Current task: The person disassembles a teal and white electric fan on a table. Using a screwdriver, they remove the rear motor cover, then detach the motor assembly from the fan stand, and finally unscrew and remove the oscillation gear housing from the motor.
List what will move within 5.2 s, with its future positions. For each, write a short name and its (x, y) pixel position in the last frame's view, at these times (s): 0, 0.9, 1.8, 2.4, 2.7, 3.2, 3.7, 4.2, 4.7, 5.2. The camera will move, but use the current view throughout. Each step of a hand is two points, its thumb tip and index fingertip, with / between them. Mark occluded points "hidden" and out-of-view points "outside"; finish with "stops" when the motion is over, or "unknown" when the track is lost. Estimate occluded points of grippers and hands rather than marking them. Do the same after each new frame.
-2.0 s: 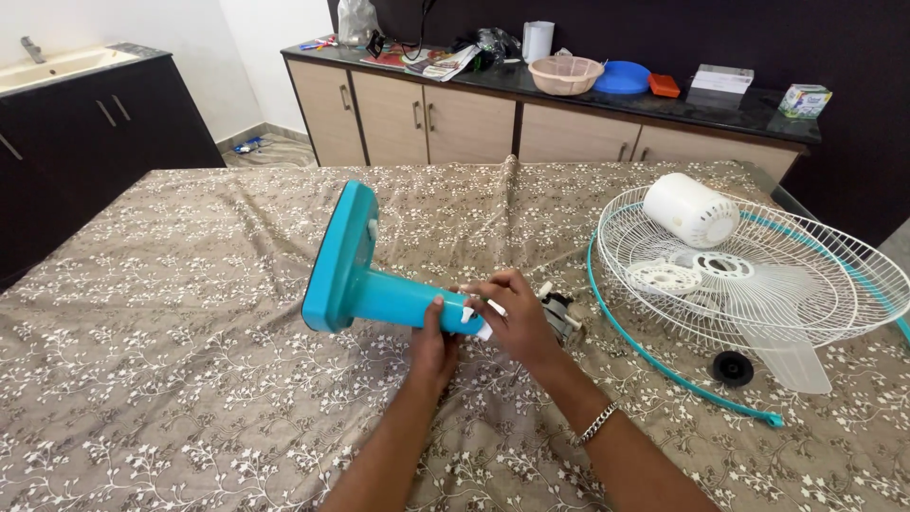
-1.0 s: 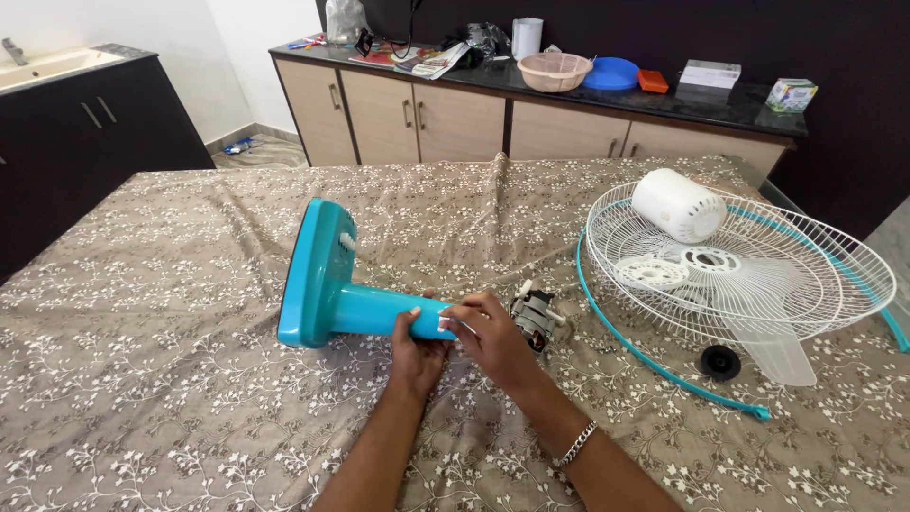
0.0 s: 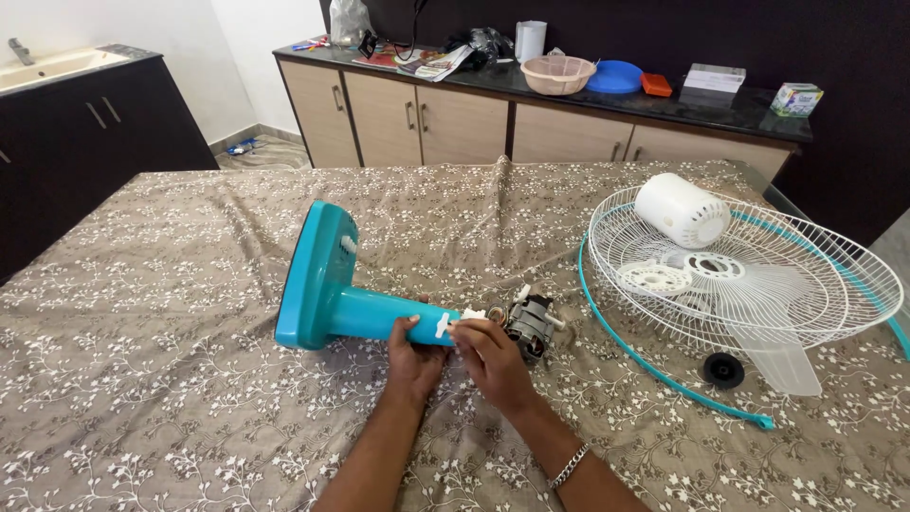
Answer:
teal fan stand with base: (346, 303) (349, 298) (361, 292) stops
green-handled screwdriver: hidden (456, 323) hidden hidden (455, 314) (454, 313) (454, 313) (508, 280) (510, 344) (498, 336)
left hand: (414, 317)/(425, 298) (411, 312)/(429, 298) (386, 327)/(442, 315) (377, 329)/(439, 310) (381, 334)/(440, 316) (386, 335)/(436, 322) (390, 331)/(436, 322) (438, 317)/(450, 334) (462, 304)/(465, 310) (402, 303)/(376, 306)
right hand: (452, 342)/(452, 328) (457, 332)/(454, 311) (445, 312)/(437, 295) (439, 325)/(436, 305) (447, 321)/(444, 302) (440, 328)/(440, 297) (440, 322)/(438, 299) (500, 279)/(493, 266) (510, 325)/(475, 310) (505, 317)/(487, 311)

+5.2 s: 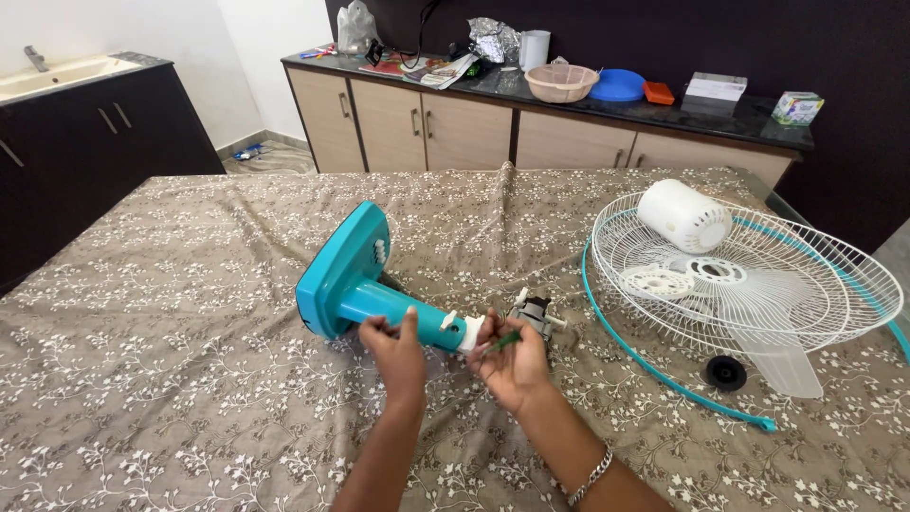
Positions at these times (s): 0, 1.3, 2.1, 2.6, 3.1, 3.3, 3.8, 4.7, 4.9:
green-handled screwdriver: (503, 341) (479, 322) (465, 316) (526, 307) (527, 318) (519, 323) (513, 321) (490, 341) (489, 341)
left hand: (409, 308)/(383, 310) (434, 316)/(433, 311) (435, 316)/(439, 315) (438, 314)/(438, 343) (481, 337)/(478, 332) (502, 332)/(505, 315) (465, 315)/(464, 307) (459, 330)/(459, 319) (461, 333)/(461, 321)
right hand: (510, 322)/(492, 317) (461, 327)/(467, 317) (453, 324)/(466, 316) (530, 282)/(521, 288) (533, 294)/(521, 296) (529, 295)/(507, 298) (521, 285)/(505, 297) (474, 338)/(478, 331) (473, 338)/(476, 331)

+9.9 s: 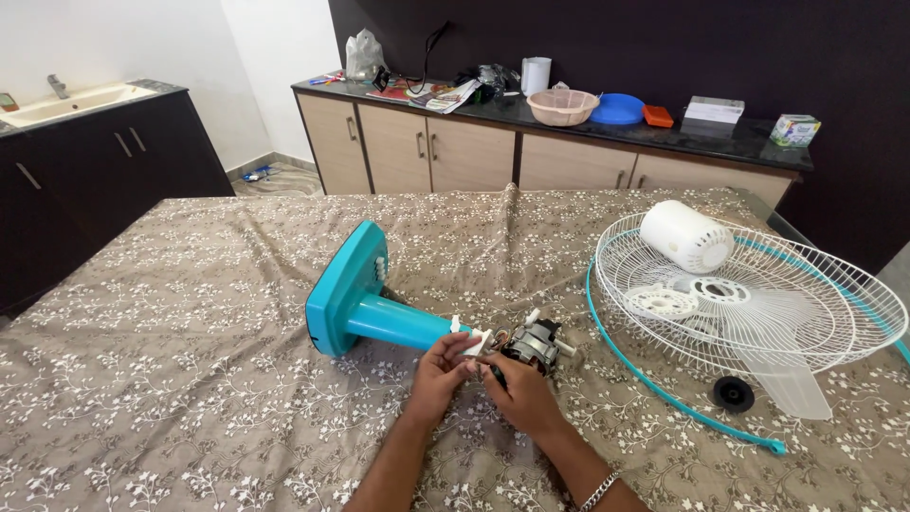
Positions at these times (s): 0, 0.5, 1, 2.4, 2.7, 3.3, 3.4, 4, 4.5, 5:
left hand: (472, 364)/(467, 336) (470, 358)/(475, 355) (467, 358)/(460, 349) (466, 356)/(455, 348) (470, 357)/(468, 342) (468, 354)/(474, 365) (465, 350)/(476, 367) (468, 353)/(472, 364) (468, 354)/(476, 377) (470, 354)/(478, 378)

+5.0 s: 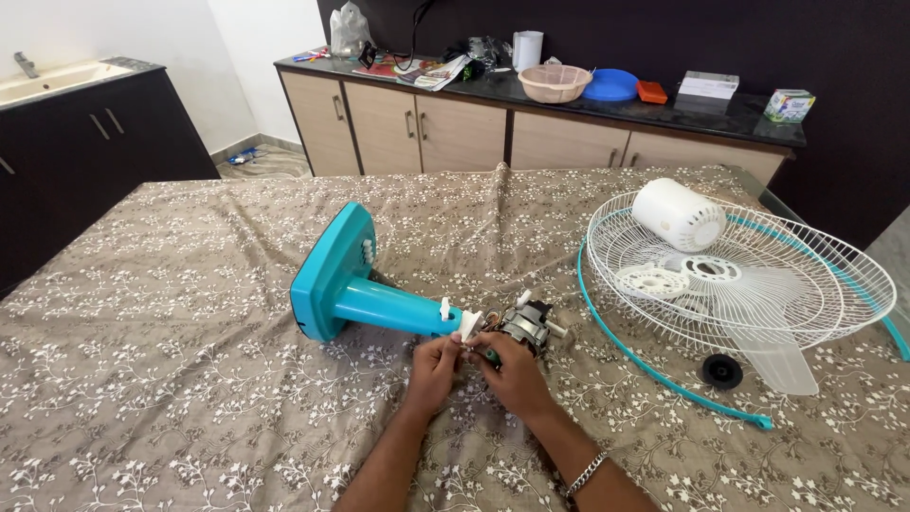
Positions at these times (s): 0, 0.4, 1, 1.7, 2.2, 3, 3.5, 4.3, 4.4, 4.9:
green-handled screwdriver: (491, 356) (490, 356) (492, 353) (491, 351) (492, 350) (631, 310) (628, 329) (597, 324) (597, 321) (542, 322)
left hand: (457, 335)/(465, 358) (454, 334)/(466, 356) (458, 337)/(460, 353) (461, 336)/(470, 354) (462, 339)/(466, 355) (419, 324)/(435, 345) (412, 321)/(427, 341) (401, 317)/(381, 329) (403, 316)/(374, 330) (409, 306)/(422, 310)
right hand: (473, 359)/(473, 341) (470, 358)/(471, 343) (471, 354)/(472, 341) (474, 351)/(476, 338) (472, 351)/(477, 335) (615, 294)/(615, 298) (615, 330)/(618, 329) (585, 326)/(590, 321) (582, 317)/(588, 314) (520, 314)/(534, 313)

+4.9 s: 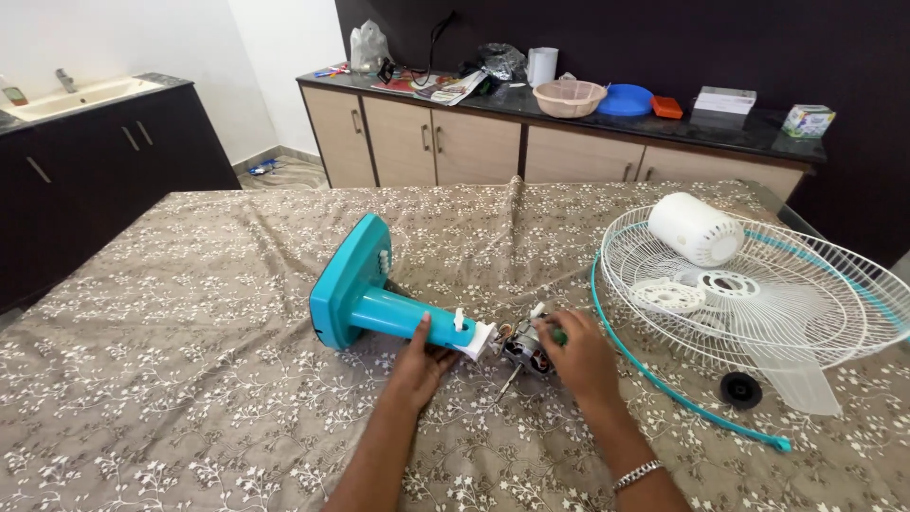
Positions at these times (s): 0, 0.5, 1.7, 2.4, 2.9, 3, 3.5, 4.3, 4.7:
teal fan stand with base: (375, 306) (369, 309) (360, 311) stops
green-handled screwdriver: (557, 336) (472, 337) hidden hidden hidden hidden hidden hidden hidden
left hand: (425, 318)/(437, 322) (443, 329)/(450, 325) (416, 326)/(447, 318) stops
right hand: (536, 328)/(549, 327) (449, 353)/(468, 327) (461, 333)/(445, 325) (460, 347)/(444, 350) (457, 348)/(441, 341) (453, 351)/(441, 347) (455, 351)/(439, 347) (448, 353)/(437, 348) (442, 355)/(438, 338)

